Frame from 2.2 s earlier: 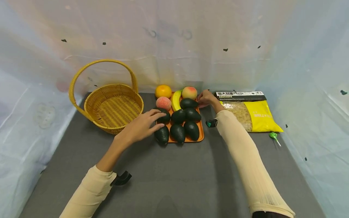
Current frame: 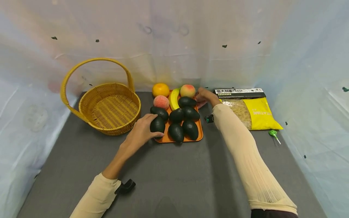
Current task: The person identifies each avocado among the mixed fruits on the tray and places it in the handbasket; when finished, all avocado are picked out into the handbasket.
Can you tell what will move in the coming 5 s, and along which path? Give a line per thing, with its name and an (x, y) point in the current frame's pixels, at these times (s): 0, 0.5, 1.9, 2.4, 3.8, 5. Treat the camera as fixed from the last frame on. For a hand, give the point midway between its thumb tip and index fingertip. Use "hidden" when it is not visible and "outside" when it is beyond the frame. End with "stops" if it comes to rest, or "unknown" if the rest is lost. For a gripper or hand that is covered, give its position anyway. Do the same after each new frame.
dark green avocado: (158, 127) (135, 110) (101, 103) (100, 103) hidden (96, 105)
left hand: (158, 126) (135, 109) (100, 103) (97, 104) (113, 88) (161, 117)

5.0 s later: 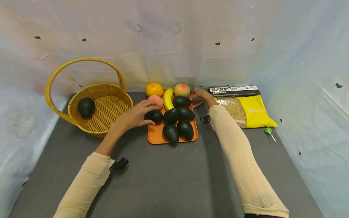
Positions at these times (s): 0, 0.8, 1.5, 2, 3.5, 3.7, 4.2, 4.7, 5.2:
dark green avocado: (154, 116) (155, 117) (154, 115) (151, 110) (120, 91) (114, 87) (103, 83) (107, 89) (106, 93)
left hand: (155, 118) (155, 118) (153, 116) (150, 109) (118, 90) (112, 86) (101, 81) (106, 89) (104, 93)

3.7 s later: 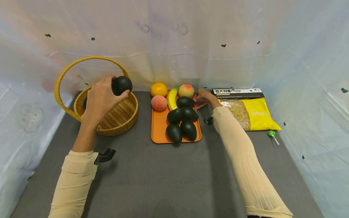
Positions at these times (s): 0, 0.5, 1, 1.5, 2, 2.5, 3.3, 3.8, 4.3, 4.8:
dark green avocado: (122, 85) (110, 81) (113, 88) (112, 91) (111, 93) (112, 94) (114, 94) (111, 96) stops
left hand: (119, 85) (108, 80) (112, 87) (109, 92) (108, 92) (108, 91) (115, 90) (120, 94) (143, 107) (164, 122)

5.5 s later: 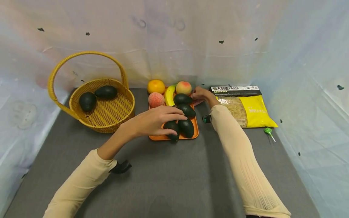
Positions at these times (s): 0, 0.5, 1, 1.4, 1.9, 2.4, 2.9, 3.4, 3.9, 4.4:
dark green avocado: (172, 131) (172, 132) (173, 129) (172, 130) (165, 121) (147, 109) (118, 102) (98, 110) (97, 115) (96, 118)
left hand: (178, 128) (171, 133) (171, 131) (169, 132) (162, 123) (143, 110) (115, 104) (94, 113) (94, 106) (91, 111)

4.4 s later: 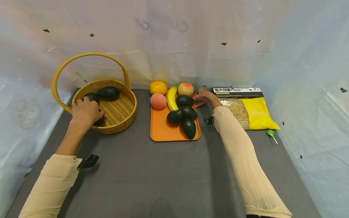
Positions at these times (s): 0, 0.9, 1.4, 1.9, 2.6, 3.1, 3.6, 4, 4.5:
dark green avocado: (175, 117) (175, 117) (175, 117) (175, 117) (176, 117) (176, 117) (174, 112) (165, 104) (145, 94)
left hand: (94, 112) (114, 100) (147, 102) (170, 112) (175, 117) (176, 117) (175, 112) (166, 101) (142, 86)

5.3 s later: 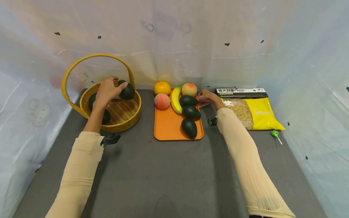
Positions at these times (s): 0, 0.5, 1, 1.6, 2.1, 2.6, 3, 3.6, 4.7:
dark green avocado: (126, 90) (128, 97) (128, 100) stops
left hand: (120, 80) (123, 90) (121, 88) (121, 92) (122, 90) (129, 91) (146, 92) (170, 102) (191, 128)

